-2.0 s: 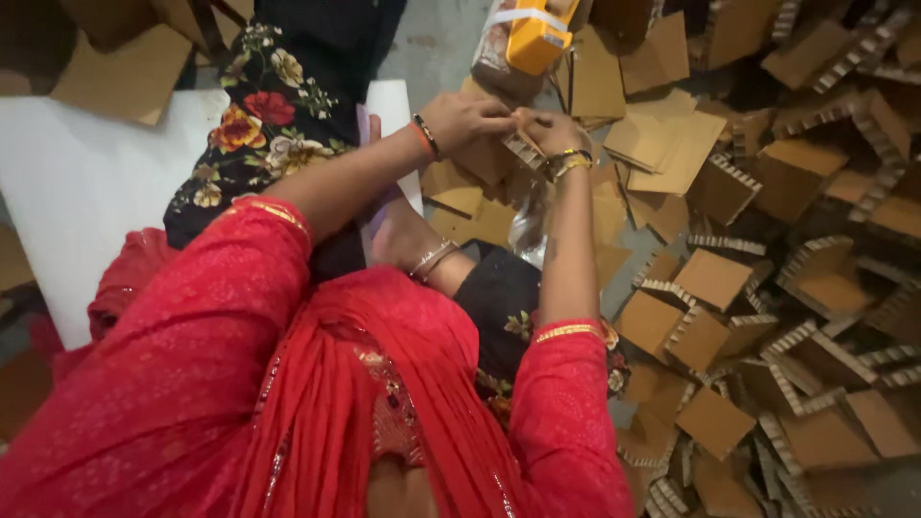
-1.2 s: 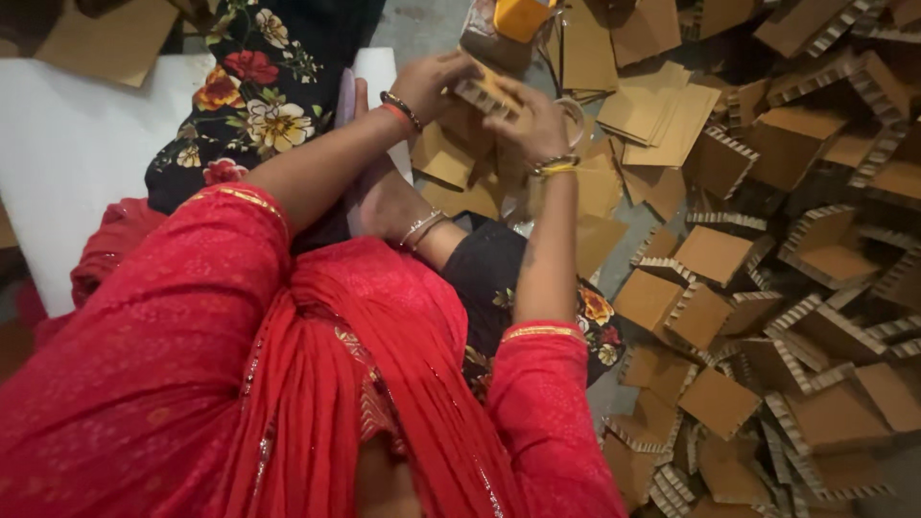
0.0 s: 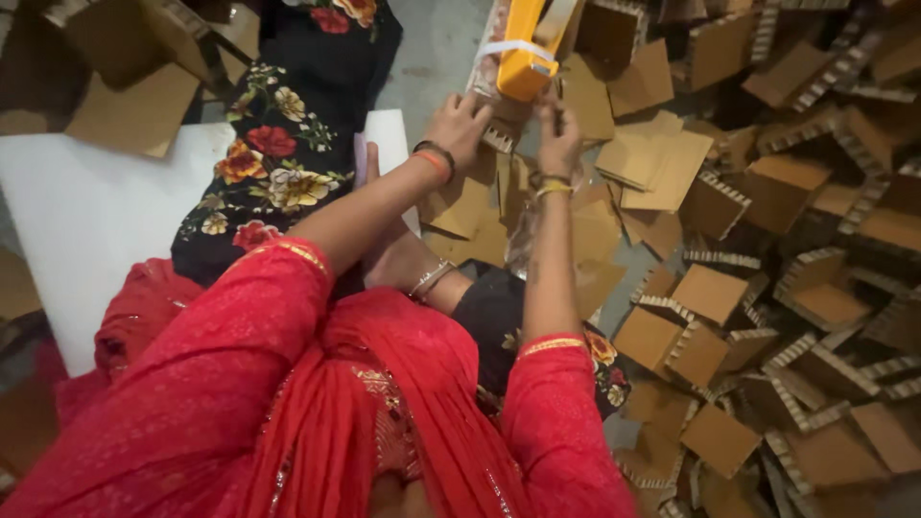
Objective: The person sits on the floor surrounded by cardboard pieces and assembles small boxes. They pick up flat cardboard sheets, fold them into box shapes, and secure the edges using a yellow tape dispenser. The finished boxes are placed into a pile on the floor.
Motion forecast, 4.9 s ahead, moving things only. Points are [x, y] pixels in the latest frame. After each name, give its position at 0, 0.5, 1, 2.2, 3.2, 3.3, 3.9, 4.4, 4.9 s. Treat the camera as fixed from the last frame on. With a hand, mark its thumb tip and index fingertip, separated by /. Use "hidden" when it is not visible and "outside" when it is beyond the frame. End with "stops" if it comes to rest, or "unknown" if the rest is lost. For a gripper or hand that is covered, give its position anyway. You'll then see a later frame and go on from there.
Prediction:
honeycomb cardboard corner piece: [498, 129] [508, 137] [512, 143] [512, 144] [507, 165] [515, 173] [512, 172] hidden hidden
left hand: [476, 136]/[489, 113] [506, 111]/[498, 108] [504, 142]/[506, 119] [499, 149]/[507, 124] [480, 175]/[487, 141] [497, 186]/[506, 163] [482, 174]/[494, 162] unknown
right hand: [541, 109]/[543, 100] [550, 84]/[539, 104] [499, 174]/[493, 184] [525, 110]/[525, 113] [526, 180]/[541, 157] [506, 189]/[533, 158] [511, 206]/[525, 176] [584, 138]/[586, 133] [624, 69]/[631, 48]

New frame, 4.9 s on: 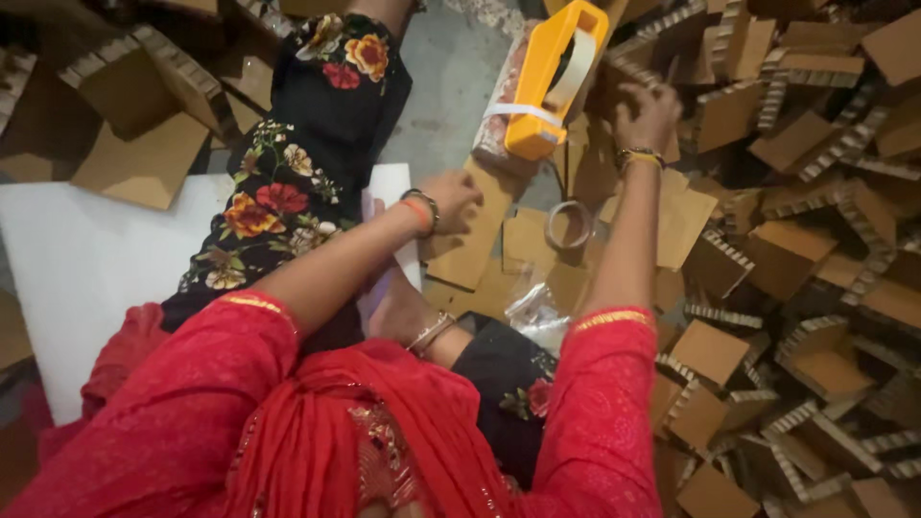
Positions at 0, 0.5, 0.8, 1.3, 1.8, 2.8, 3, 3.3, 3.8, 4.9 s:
honeycomb cardboard corner piece: [633, 89] [520, 260] [502, 258] [457, 251] [453, 247] [473, 249] [470, 247] [466, 247] [472, 249] [497, 236]
long flat cardboard sheet: [472, 223] [473, 225] [466, 227] [474, 212] [483, 202] [484, 202] [483, 199] [479, 199] [483, 204] [484, 216]
thin folded cardboard sheet: hidden hidden hidden [572, 289] [572, 289] [580, 248] [587, 240] [554, 219] [573, 243] [573, 243]
left hand: [471, 224]/[477, 199] [448, 239]/[475, 205] [465, 202]/[469, 191] [463, 199]/[467, 173] [462, 250]/[465, 214] [467, 237]/[479, 219] [460, 233]/[478, 217] [462, 235]/[475, 217] [452, 241]/[480, 223] [487, 253]/[503, 213]
right hand: [621, 115]/[628, 95] [508, 276]/[509, 246] [520, 260]/[533, 227] [479, 243]/[476, 221] [474, 233]/[480, 201] [612, 247]/[621, 242] [639, 239]/[645, 237] [565, 242]/[583, 221] [478, 262]/[512, 234] [483, 247]/[482, 224]

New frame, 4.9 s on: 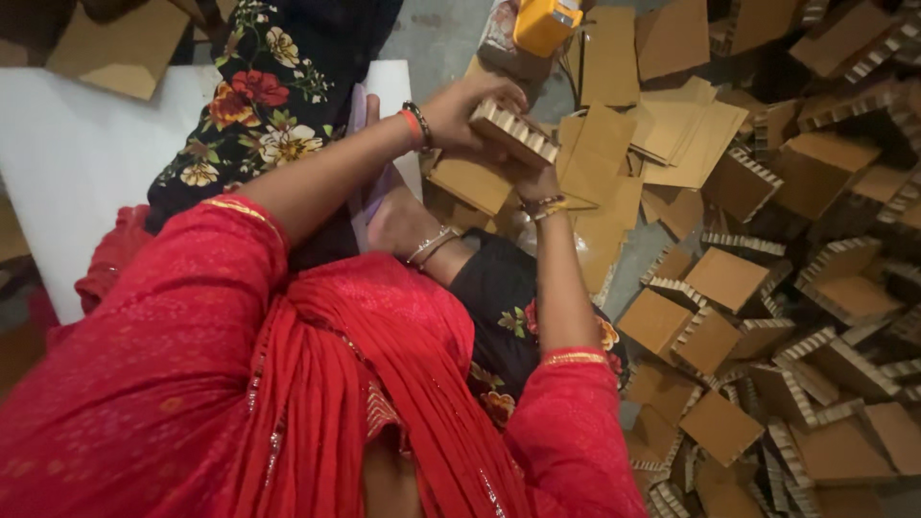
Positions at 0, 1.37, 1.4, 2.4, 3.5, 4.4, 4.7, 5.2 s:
honeycomb cardboard corner piece: [511, 135] [505, 103] [504, 105] [503, 107] [510, 138] [531, 63] [523, 67] [496, 98]
long flat cardboard sheet: [497, 115] hidden hidden hidden [521, 128] [479, 45] [477, 90] hidden
left hand: [499, 151]/[519, 104] [484, 98]/[501, 73] [484, 100]/[501, 74] [482, 92]/[503, 78] [493, 135]/[506, 131] [479, 61]/[469, 54] [491, 157]/[470, 161] [471, 92]/[497, 56]
right hand: [494, 152]/[493, 125] [517, 117]/[508, 139] [514, 120]/[505, 143] [539, 54]/[552, 48] [516, 144]/[529, 120] [487, 110]/[535, 68] [515, 101]/[542, 87] [507, 122]/[518, 91]

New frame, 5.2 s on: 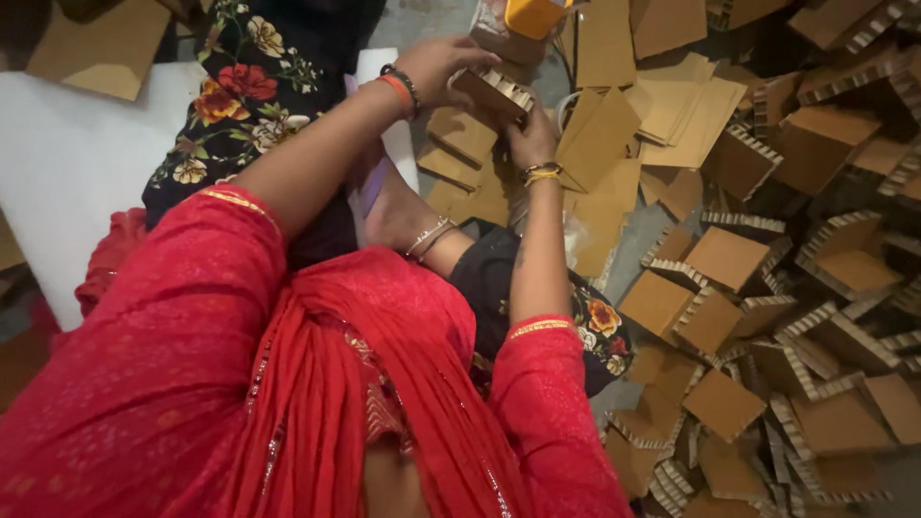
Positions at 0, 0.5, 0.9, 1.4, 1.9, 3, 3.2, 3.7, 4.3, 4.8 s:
honeycomb cardboard corner piece: [495, 98] [502, 101] [500, 90] [504, 95] [504, 99] [508, 119] [510, 112] [499, 99] [505, 75] [493, 91]
long flat cardboard sheet: hidden hidden hidden hidden hidden [521, 113] [521, 103] [504, 81] hidden hidden
left hand: [468, 94]/[493, 57] [474, 79]/[487, 74] [477, 73]/[491, 68] [479, 85]/[494, 70] [482, 83]/[497, 70] [485, 128]/[507, 129] [486, 122]/[504, 123] [479, 103]/[493, 95] [480, 98]/[485, 31] [473, 85]/[489, 66]
right hand: [507, 120]/[518, 88] [582, 10]/[574, 12] outside/[566, 20] [503, 128]/[498, 142] [501, 114]/[537, 92] [540, 87]/[544, 79] [527, 107]/[531, 79] [520, 93]/[533, 72] [510, 99]/[526, 79] [498, 86]/[509, 63]

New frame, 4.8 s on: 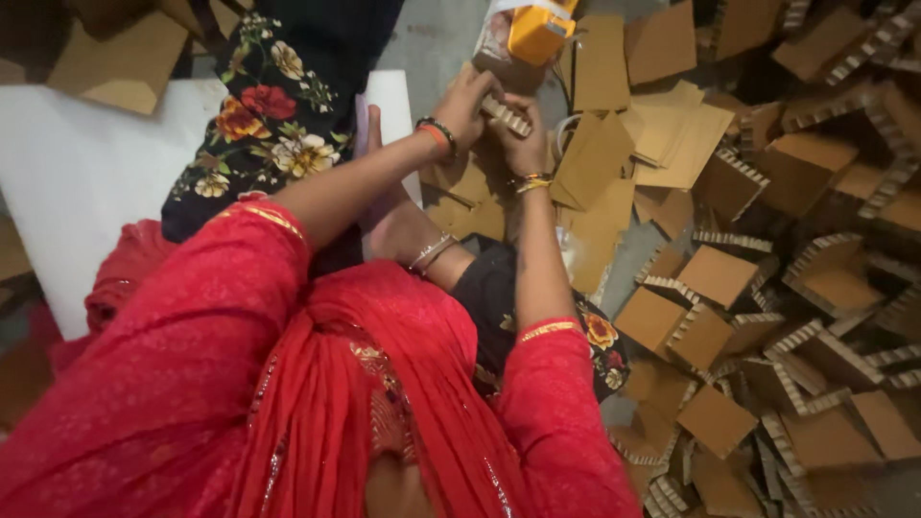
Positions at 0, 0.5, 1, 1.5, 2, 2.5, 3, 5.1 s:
honeycomb cardboard corner piece: [498, 118] [499, 114] [501, 115] [504, 126] [503, 123] [506, 144] [553, 168] hidden
left hand: [478, 112]/[495, 95] [478, 110]/[495, 93] [481, 114]/[497, 90] [490, 123]/[497, 89] [481, 121]/[495, 89] [492, 130]/[512, 108] [539, 197]/[541, 199] unknown
right hand: [502, 114]/[513, 93] outside/[564, 21] [517, 132]/[512, 153] [492, 141]/[534, 116] [539, 69]/[536, 76] [522, 118]/[521, 120] [594, 162]/[591, 150] [722, 244]/[749, 247]

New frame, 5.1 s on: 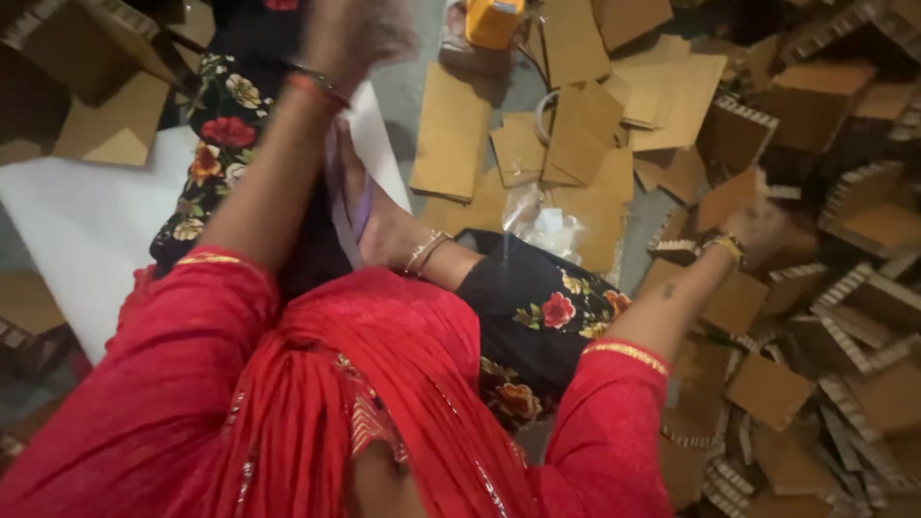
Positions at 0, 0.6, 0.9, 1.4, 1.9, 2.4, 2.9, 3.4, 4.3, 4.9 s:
honeycomb cardboard corner piece: [737, 204] [449, 122] [443, 131] [445, 138] [475, 129] [447, 103] [463, 117] [474, 100] [464, 104] [457, 93]
thin folded cardboard sheet: [586, 132] [586, 132] [586, 132] [586, 132] [598, 110] [492, 145] [457, 152] [469, 109] [459, 119] [451, 105]
long flat cardboard sheet: [450, 129] [420, 93] [438, 79] [468, 75] [481, 72] [458, 75] [449, 82] hidden hidden hidden
right hand: [733, 177]/[765, 176] [468, 156]/[482, 133] [475, 136]/[478, 99] [465, 138]/[473, 90] [580, 123]/[629, 102] [508, 151]/[531, 152] [469, 142]/[507, 114] [469, 131]/[474, 113] [489, 128]/[500, 96] [473, 115]/[486, 83]

